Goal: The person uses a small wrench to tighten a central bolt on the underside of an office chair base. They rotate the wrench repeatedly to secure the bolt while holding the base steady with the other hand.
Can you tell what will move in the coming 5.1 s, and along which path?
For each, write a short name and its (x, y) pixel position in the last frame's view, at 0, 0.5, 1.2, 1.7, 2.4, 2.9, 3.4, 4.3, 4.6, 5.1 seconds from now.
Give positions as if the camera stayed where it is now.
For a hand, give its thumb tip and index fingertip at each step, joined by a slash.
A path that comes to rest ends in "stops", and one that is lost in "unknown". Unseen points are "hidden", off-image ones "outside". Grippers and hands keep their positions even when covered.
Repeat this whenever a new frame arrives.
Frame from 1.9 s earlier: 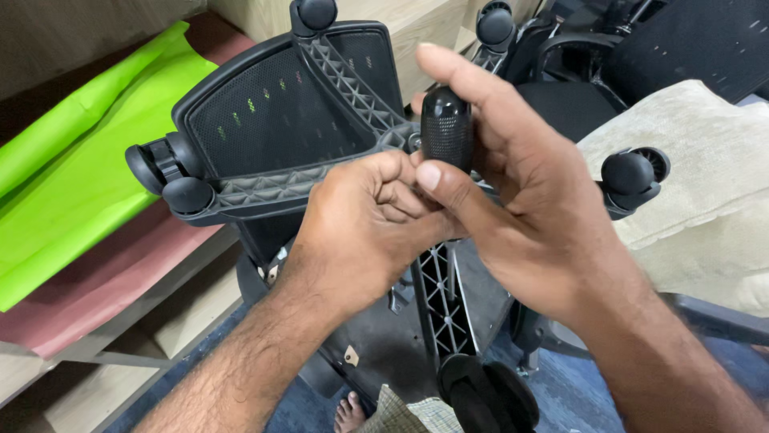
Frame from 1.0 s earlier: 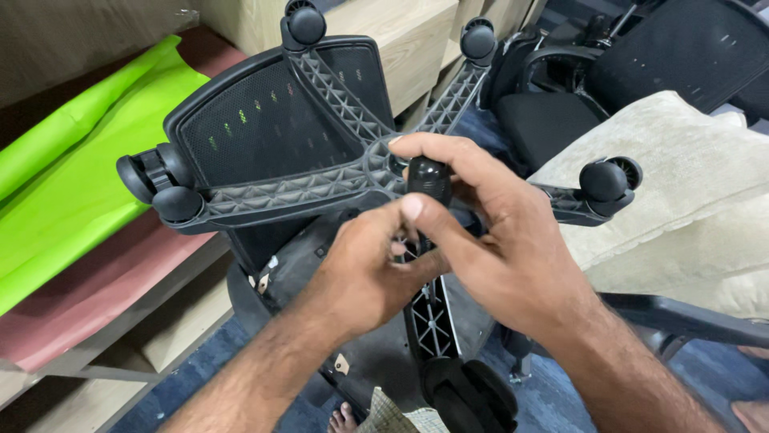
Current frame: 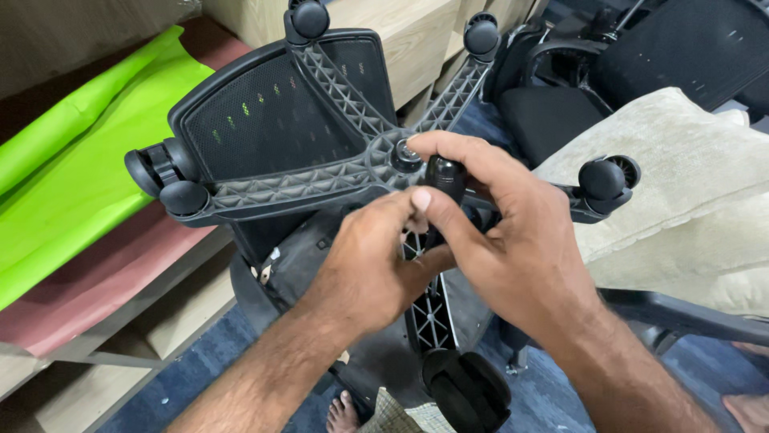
black-handled screwdriver-style wrench: (443, 186) (438, 188) (458, 179) (468, 186) (443, 193) (438, 195) (428, 201) (442, 197) (442, 187) (429, 190)
left hand: (463, 249)/(441, 214) (449, 245)/(431, 221) (474, 241)/(459, 221) (479, 242)/(466, 210) (453, 250)/(439, 208) (448, 255)/(422, 233) (443, 260)/(430, 224) (446, 258)/(425, 235) (456, 253)/(458, 214) (445, 254)/(432, 226)
right hand: (421, 198)/(418, 143) (413, 196)/(412, 143) (465, 194)/(442, 131) (477, 206)/(453, 137) (424, 213)/(420, 144) (408, 217)/(417, 152) (405, 221)/(399, 163) (430, 224)/(420, 155) (441, 209)/(419, 136) (431, 217)/(409, 140)

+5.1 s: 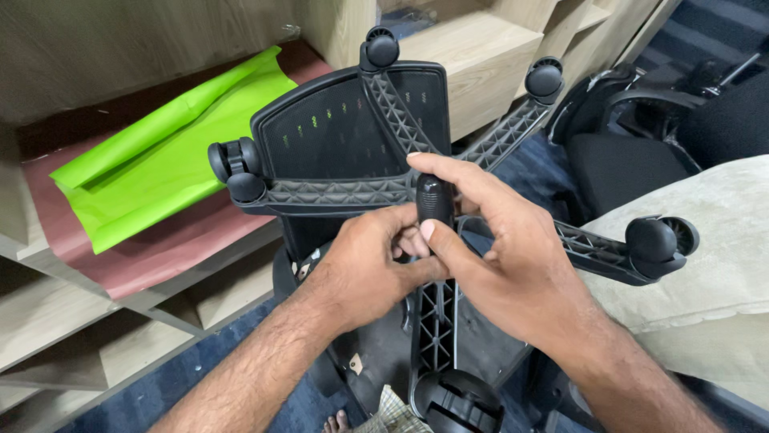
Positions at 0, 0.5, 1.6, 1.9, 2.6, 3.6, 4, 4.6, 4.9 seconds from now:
black-handled screwdriver-style wrench: (434, 208) (438, 187) (415, 200) (421, 195) (437, 200) (427, 197) (446, 187) (465, 193) (454, 194)
left hand: (443, 273)/(438, 244) (448, 258)/(455, 235) (427, 252)/(432, 226) (426, 262)/(431, 237) (435, 261)/(416, 243) (413, 264)/(427, 232) (450, 246)/(460, 223) (474, 250)/(462, 225) (473, 244)/(446, 209)
right hand: (425, 232)/(418, 158) (421, 210)/(419, 135) (400, 215)/(389, 151) (404, 207)/(400, 147) (419, 210)/(420, 141) (402, 211)/(409, 135) (443, 203)/(433, 129) (463, 201)/(441, 147) (450, 222)/(440, 154)

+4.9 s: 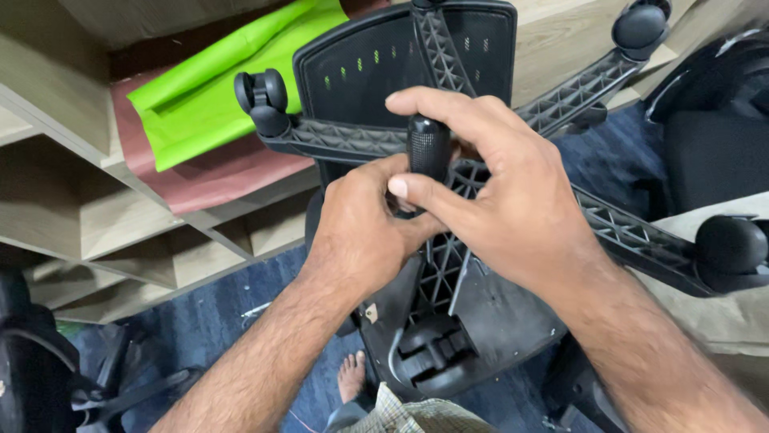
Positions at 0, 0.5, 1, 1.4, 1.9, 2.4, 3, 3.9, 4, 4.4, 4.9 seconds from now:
black-handled screwdriver-style wrench: (428, 156) (429, 155) (396, 150) (419, 141) (442, 135) (443, 161) (446, 160) (469, 176) (464, 177) (437, 176) (422, 171)
left hand: (447, 218)/(432, 174) (436, 235)/(421, 192) (395, 218)/(398, 191) (414, 211)/(418, 173) (425, 212)/(427, 174) (421, 233)/(442, 200) (432, 230)/(450, 202) (449, 234)/(437, 200) (453, 234)/(449, 196) (419, 236)/(438, 192) (403, 238)/(435, 194)
right hand: (405, 187)/(402, 105) (392, 176)/(395, 103) (377, 184)/(365, 85) (389, 169)/(405, 75) (408, 170)/(434, 89) (400, 172)/(413, 113) (413, 173)/(428, 91) (441, 187)/(457, 116) (436, 184)/(444, 125) (395, 184)/(405, 113) (383, 181)/(388, 97)

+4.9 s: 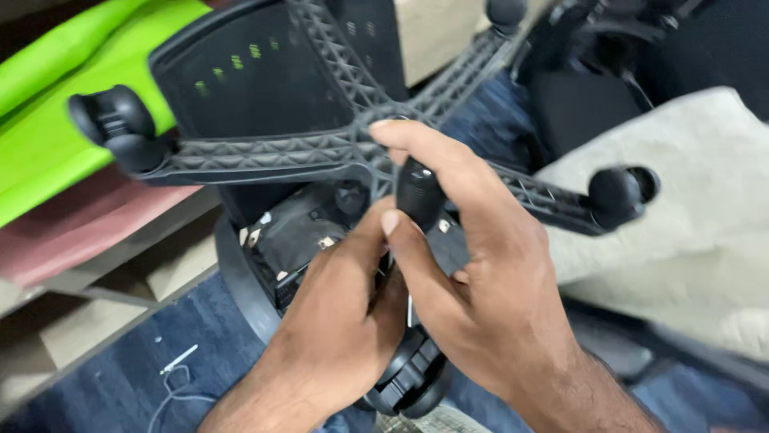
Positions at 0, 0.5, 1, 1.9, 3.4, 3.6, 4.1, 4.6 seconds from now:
black-handled screwdriver-style wrench: (417, 201) (427, 196) (407, 218) (420, 216) (400, 210) (399, 215) (387, 210) (375, 195)
left hand: (401, 269)/(418, 215) (430, 247)/(412, 216) (403, 271)/(394, 239) (402, 285)/(405, 239) (396, 274)/(408, 232) (386, 275)/(392, 245) (407, 275)/(408, 234) (388, 261)/(371, 236)
right hand: (393, 224)/(390, 136) (442, 221)/(424, 143) (379, 228)/(379, 165) (402, 234)/(399, 155) (378, 234)/(381, 159) (378, 246)/(380, 166) (387, 248)/(373, 141) (372, 245)/(356, 134)

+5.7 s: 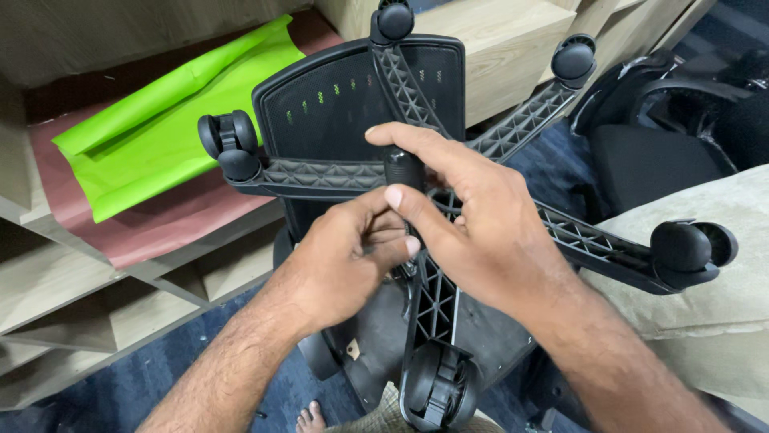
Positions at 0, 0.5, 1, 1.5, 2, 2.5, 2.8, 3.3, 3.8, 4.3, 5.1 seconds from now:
black-handled screwdriver-style wrench: (405, 183) (405, 186) (438, 172) (425, 180) (436, 187) (435, 199) (422, 189) (412, 201) (428, 199) (429, 173) (466, 171)
left hand: (416, 245)/(421, 215) (400, 237)/(385, 226) (431, 256)/(413, 223) (426, 260)/(425, 224) (419, 239)/(426, 220) (424, 254)/(421, 217) (436, 251)/(429, 195) (430, 249)/(431, 220) (431, 252)/(435, 210) (431, 237)/(420, 226) (452, 237)/(456, 210)
right hand: (394, 198)/(381, 131) (367, 212)/(367, 129) (411, 177)/(400, 117) (407, 190)/(388, 131) (426, 208)/(416, 118) (392, 223)/(392, 158) (400, 203)/(383, 136) (386, 218)/(391, 145) (395, 213)/(408, 167) (423, 201)/(440, 173) (453, 191)/(462, 145)

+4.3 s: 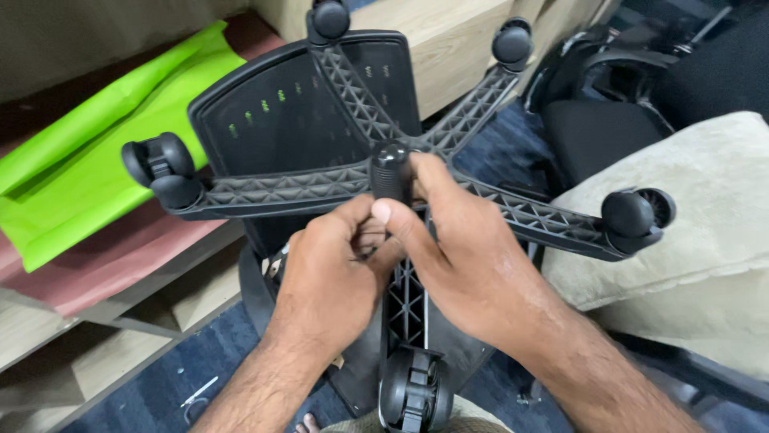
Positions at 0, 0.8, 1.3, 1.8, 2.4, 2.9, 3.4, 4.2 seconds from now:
black-handled screwdriver-style wrench: (389, 180) (426, 176) (417, 182) (397, 193) (403, 187) (431, 172) (440, 174) (451, 185)
left hand: (400, 244)/(388, 234) (420, 242)/(422, 214) (406, 248)/(417, 225) (400, 264)/(397, 243) (416, 263)/(409, 238) (394, 288)/(405, 257) (412, 280)/(413, 271) (428, 272)/(409, 262)
right hand: (385, 212)/(400, 180) (414, 200)/(418, 150) (402, 207)/(413, 151) (376, 212)/(362, 128) (376, 224)/(367, 119) (405, 196)/(421, 96) (411, 202)/(426, 116) (432, 198)/(442, 131)

